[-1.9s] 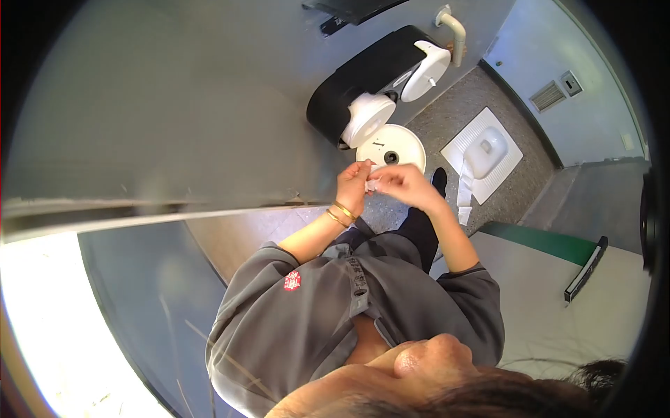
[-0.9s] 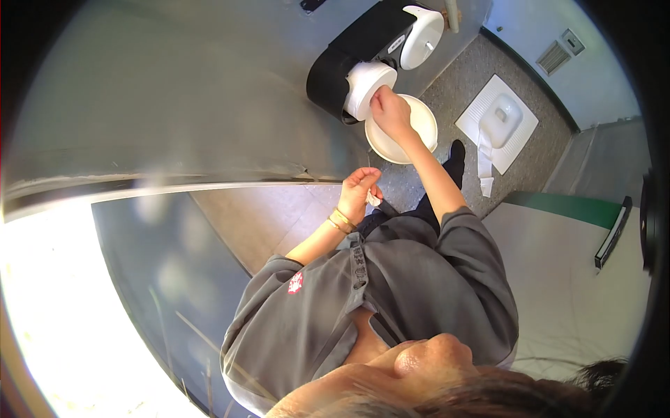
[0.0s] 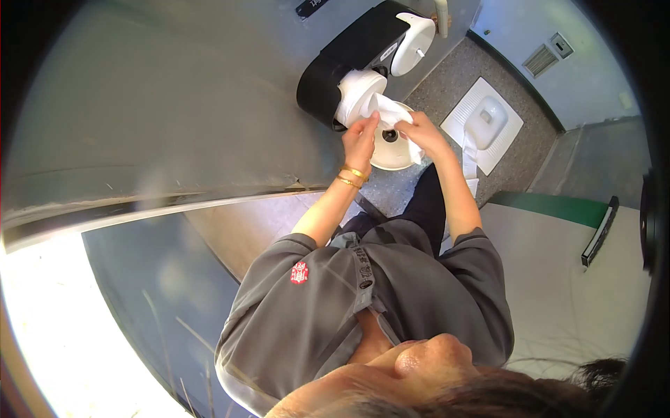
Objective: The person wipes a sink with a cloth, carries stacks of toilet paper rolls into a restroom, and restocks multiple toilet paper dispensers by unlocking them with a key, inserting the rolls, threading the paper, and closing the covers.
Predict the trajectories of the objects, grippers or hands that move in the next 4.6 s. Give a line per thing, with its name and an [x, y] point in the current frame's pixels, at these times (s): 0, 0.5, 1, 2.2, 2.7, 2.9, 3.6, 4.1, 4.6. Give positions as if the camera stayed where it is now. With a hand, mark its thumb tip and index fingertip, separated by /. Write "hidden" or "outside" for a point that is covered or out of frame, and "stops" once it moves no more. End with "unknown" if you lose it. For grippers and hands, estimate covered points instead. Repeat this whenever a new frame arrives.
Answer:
small crumpled paper scrap: [380, 155] [388, 159] [396, 163] hidden hidden hidden hidden hidden hidden
short strip of toilet paper: [398, 119] [413, 160] [480, 174] hidden hidden hidden hidden hidden hidden
left hand: [375, 115]/[379, 124] [375, 105]/[384, 112] [400, 134]/[410, 146] [407, 117]/[405, 106] [409, 122]/[408, 112] [405, 120]/[405, 114] [403, 123]/[400, 117] [402, 120]/[403, 117] [404, 127]/[407, 125]
right hand: [393, 126]/[390, 124] [412, 166]/[414, 182] [497, 168]/[474, 160] [419, 112]/[417, 105] [418, 111]/[417, 105] [412, 115]/[413, 111] [401, 116]/[402, 117] [402, 112]/[403, 123] [417, 117]/[418, 125]

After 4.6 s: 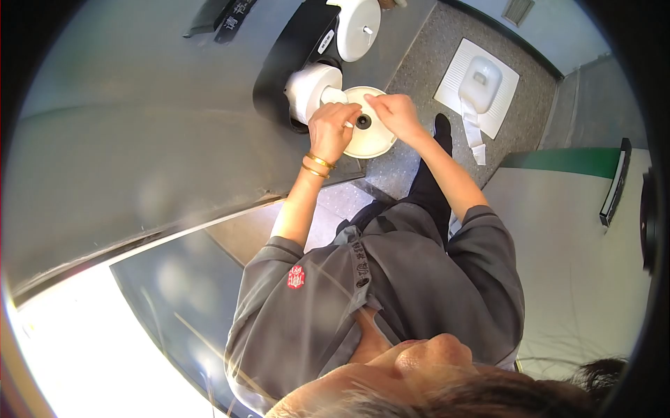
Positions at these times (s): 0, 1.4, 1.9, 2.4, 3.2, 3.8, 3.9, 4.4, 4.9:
white round dispenser cover: [365, 125] [365, 121] [326, 101] [315, 95] stops
small crumpled paper scrap: hidden [366, 175] [359, 177] [374, 193] [374, 159] [478, 65] stops
left hand: [357, 114]/[359, 111] [355, 151]/[367, 154] [335, 160]/[344, 151] [347, 182]/[356, 176] [366, 148]/[381, 146] [382, 154]/[392, 159] [374, 157]/[383, 161] [366, 169]/[375, 172] [364, 167]/[374, 169]
right hand: [372, 98]/[379, 105] [379, 123]/[380, 116] [324, 110]/[329, 108] [336, 59]/[329, 54] [371, 169]/[371, 151] [503, 71]/[494, 81] [494, 72]/[493, 82] [350, 13]/[344, 2] [346, 8]/[339, 1]

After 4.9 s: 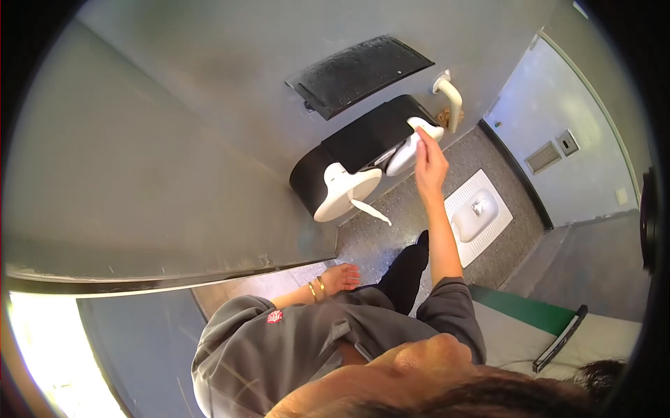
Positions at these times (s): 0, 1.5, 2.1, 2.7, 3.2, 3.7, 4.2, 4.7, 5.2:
left hand: [350, 265]/[357, 270] [352, 281]/[356, 285] [344, 277]/[349, 281] [347, 278]/[353, 282] [350, 280]/[354, 283] [345, 279]/[349, 282] [352, 283]/[355, 286] [332, 288]/[337, 291] [336, 286]/[340, 290]
right hand: [421, 138]/[420, 128] [348, 200]/[344, 183] [337, 191]/[341, 183] [349, 207]/[353, 196] [338, 193]/[338, 179] [345, 196]/[345, 184] [347, 193]/[345, 181] [346, 196]/[344, 187] [339, 182]/[336, 174]

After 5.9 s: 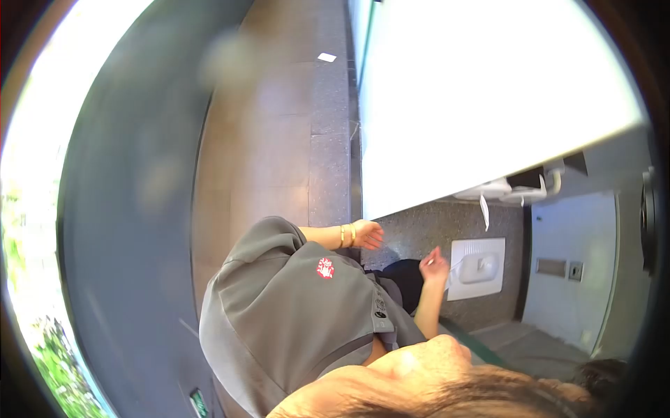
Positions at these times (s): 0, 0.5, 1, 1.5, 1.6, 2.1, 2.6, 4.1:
white toilet paper roll: hidden hidden hidden hidden hidden [36, 235] [95, 102] [286, 61]
left hand: [380, 227]/[383, 235] [296, 237]/[299, 241] [207, 273]/[210, 273] [58, 284]/[57, 283] [43, 269]/[40, 266] [26, 209]/[20, 206] [101, 115]/[94, 99] [288, 58]/[280, 58]
right hand: [439, 252]/[439, 247] [373, 264]/[374, 256] [345, 288]/[344, 285] [282, 245]/[281, 245] [257, 242]/[256, 242] [262, 252]/[262, 252] [281, 141]/[284, 139] [396, 45]/[396, 46]

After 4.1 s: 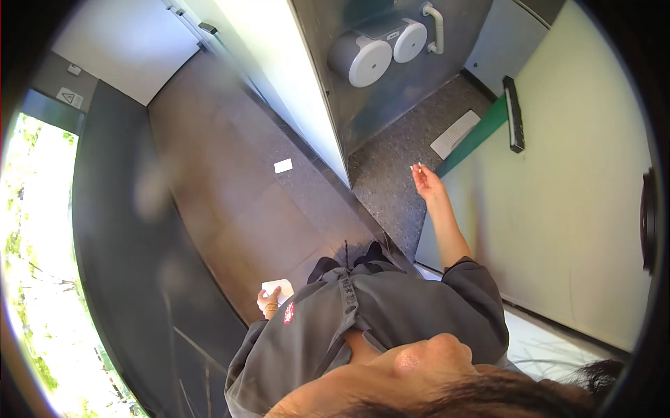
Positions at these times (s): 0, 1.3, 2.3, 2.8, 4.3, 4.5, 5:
white toilet paper roll: [277, 292] [285, 236] [298, 214] [324, 177] [381, 95] [378, 78] [364, 61]
white round dispenser cover: [370, 64] [370, 64] [370, 64] [367, 74] [385, 77] stops
small dispenser key: [416, 167] [354, 45] [353, 43] [377, 61] hidden hidden hidden
left hand: [278, 288]/[263, 291] [286, 230]/[272, 235] [298, 207]/[284, 212] [333, 181]/[324, 168] [366, 92]/[367, 86] [367, 78]/[362, 70] [338, 138]/[337, 132]
right hand: [419, 164]/[419, 164] [360, 41]/[356, 42] [364, 41]/[362, 43] [380, 63]/[381, 60] [384, 110]/[386, 105] [377, 93]/[382, 89] [350, 72]/[360, 76]

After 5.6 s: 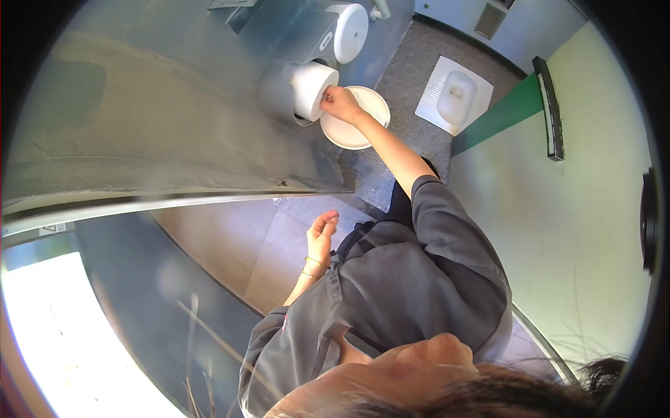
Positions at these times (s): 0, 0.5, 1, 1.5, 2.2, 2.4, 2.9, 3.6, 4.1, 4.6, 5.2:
long strip of toilet paper: hidden hidden hidden [338, 94] [383, 90] [432, 98] [416, 109] [395, 173] [375, 145] [406, 200] [397, 180]
left hand: [334, 221]/[336, 214] [334, 220]/[336, 214] [343, 116]/[341, 123] [318, 102]/[327, 105] [311, 105]/[320, 108] [313, 105]/[319, 107] [317, 111]/[318, 110] [354, 101]/[363, 98] [326, 123]/[328, 123] [335, 99]/[349, 102] [393, 155]/[392, 148]
right hand: [322, 101]/[322, 97] [333, 103]/[330, 102] [344, 86]/[341, 88] [364, 90]/[358, 91] [334, 114]/[339, 101] [498, 118]/[492, 109] [337, 103]/[357, 77] [406, 141]/[395, 158] [347, 118]/[350, 118] [427, 177]/[419, 181] [433, 184]/[433, 171]

